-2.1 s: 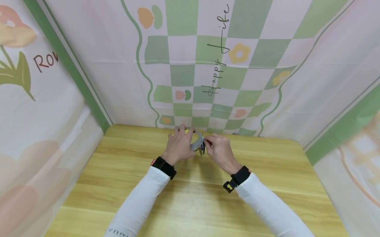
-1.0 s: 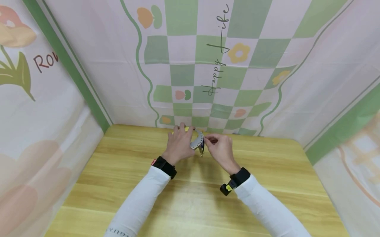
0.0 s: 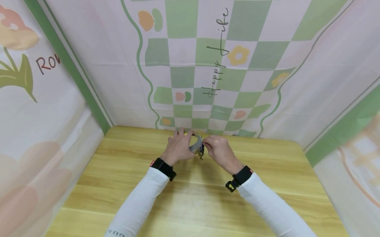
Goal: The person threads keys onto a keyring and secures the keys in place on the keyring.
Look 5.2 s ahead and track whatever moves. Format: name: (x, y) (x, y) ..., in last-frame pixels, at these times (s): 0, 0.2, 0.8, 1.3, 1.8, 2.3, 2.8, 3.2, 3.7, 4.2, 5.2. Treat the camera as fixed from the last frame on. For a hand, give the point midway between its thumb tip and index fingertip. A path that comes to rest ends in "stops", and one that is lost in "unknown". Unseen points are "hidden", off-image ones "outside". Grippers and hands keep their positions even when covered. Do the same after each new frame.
metal keyring disc with yellow grip and tagged keys: (196, 144) (196, 144) (196, 143) (197, 144) (197, 145) (197, 144) (198, 145) (198, 146) (197, 146) (198, 147) (204, 152)
left hand: (201, 142) (201, 142) (201, 141) (202, 142) (202, 144) (201, 143) (202, 144) (203, 145) (203, 145) (202, 143) (206, 150)
right hand: (211, 143) (211, 143) (211, 142) (211, 143) (210, 146) (211, 144) (212, 145) (211, 147) (212, 149) (215, 146) (216, 127)

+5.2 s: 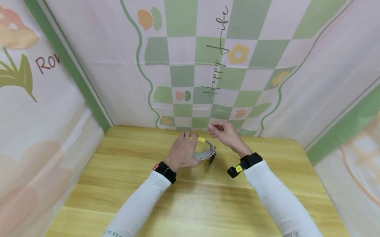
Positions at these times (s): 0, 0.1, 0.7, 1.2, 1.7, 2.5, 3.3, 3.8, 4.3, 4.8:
metal keyring disc with yellow grip and tagged keys: (204, 151) (203, 151) (204, 153) (201, 154) (200, 153) (200, 142) (198, 160) stops
left hand: (206, 149) (206, 149) (205, 151) (199, 149) (202, 143) (197, 133) (197, 151) stops
right hand: (216, 126) (216, 126) (214, 128) (211, 137) (213, 142) (217, 134) (214, 152) stops

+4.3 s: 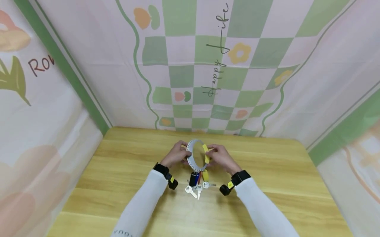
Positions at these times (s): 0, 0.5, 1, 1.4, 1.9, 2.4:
left hand: (199, 151) (197, 151) (196, 153) (197, 154) (198, 158) unknown
right hand: (214, 152) (213, 151) (214, 153) (213, 155) (212, 160) unknown

